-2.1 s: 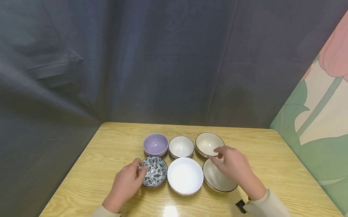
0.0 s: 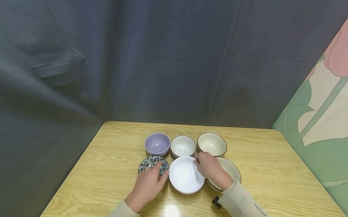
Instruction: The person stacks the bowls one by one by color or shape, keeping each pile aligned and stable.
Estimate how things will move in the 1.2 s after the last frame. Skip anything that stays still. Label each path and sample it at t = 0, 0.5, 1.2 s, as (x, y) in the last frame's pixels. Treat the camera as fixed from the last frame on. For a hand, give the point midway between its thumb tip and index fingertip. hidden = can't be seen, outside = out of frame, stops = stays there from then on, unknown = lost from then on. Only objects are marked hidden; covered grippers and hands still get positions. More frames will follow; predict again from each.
large white bowl: (187, 175) (187, 170) (196, 166)
left hand: (170, 166) (171, 163) (176, 162)
right hand: (198, 164) (200, 159) (210, 156)

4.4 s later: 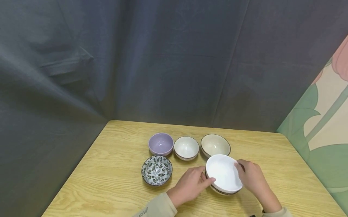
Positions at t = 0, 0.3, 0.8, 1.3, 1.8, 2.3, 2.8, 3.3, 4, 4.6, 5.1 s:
left hand: (216, 175) (217, 181) (217, 180) (216, 179) (215, 181) (216, 171) (213, 167) stops
right hand: (240, 164) (240, 164) (240, 164) (240, 165) (240, 165) (240, 165) (240, 165) (241, 165) (240, 165) (241, 150) (233, 144)

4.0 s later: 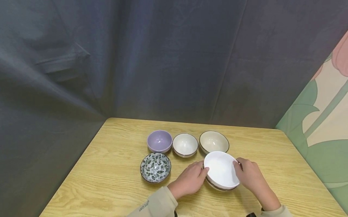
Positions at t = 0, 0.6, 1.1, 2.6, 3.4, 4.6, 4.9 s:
cream bowl with brown rim: (214, 143) (214, 143) (214, 143) (220, 141) (230, 140) (227, 161) (227, 162)
right hand: (239, 161) (240, 147) (232, 140) (237, 141) (247, 138) (243, 155) (243, 156)

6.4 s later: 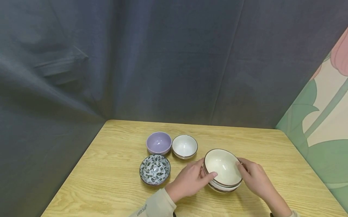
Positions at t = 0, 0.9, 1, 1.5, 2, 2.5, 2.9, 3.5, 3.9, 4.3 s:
left hand: (216, 167) (218, 170) (218, 170) (218, 170) (218, 171) (217, 170) (215, 165) (210, 160) stops

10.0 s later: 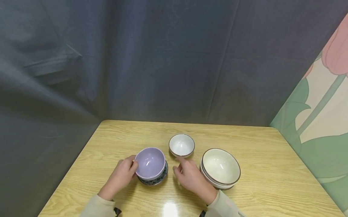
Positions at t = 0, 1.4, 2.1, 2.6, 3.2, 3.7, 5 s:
purple bowl: (150, 163) (160, 166) stops
leaf-patterned bowl: (153, 180) (159, 182) stops
left hand: (143, 163) (152, 164) (153, 164) (153, 162) (154, 160) (154, 161) (153, 163)

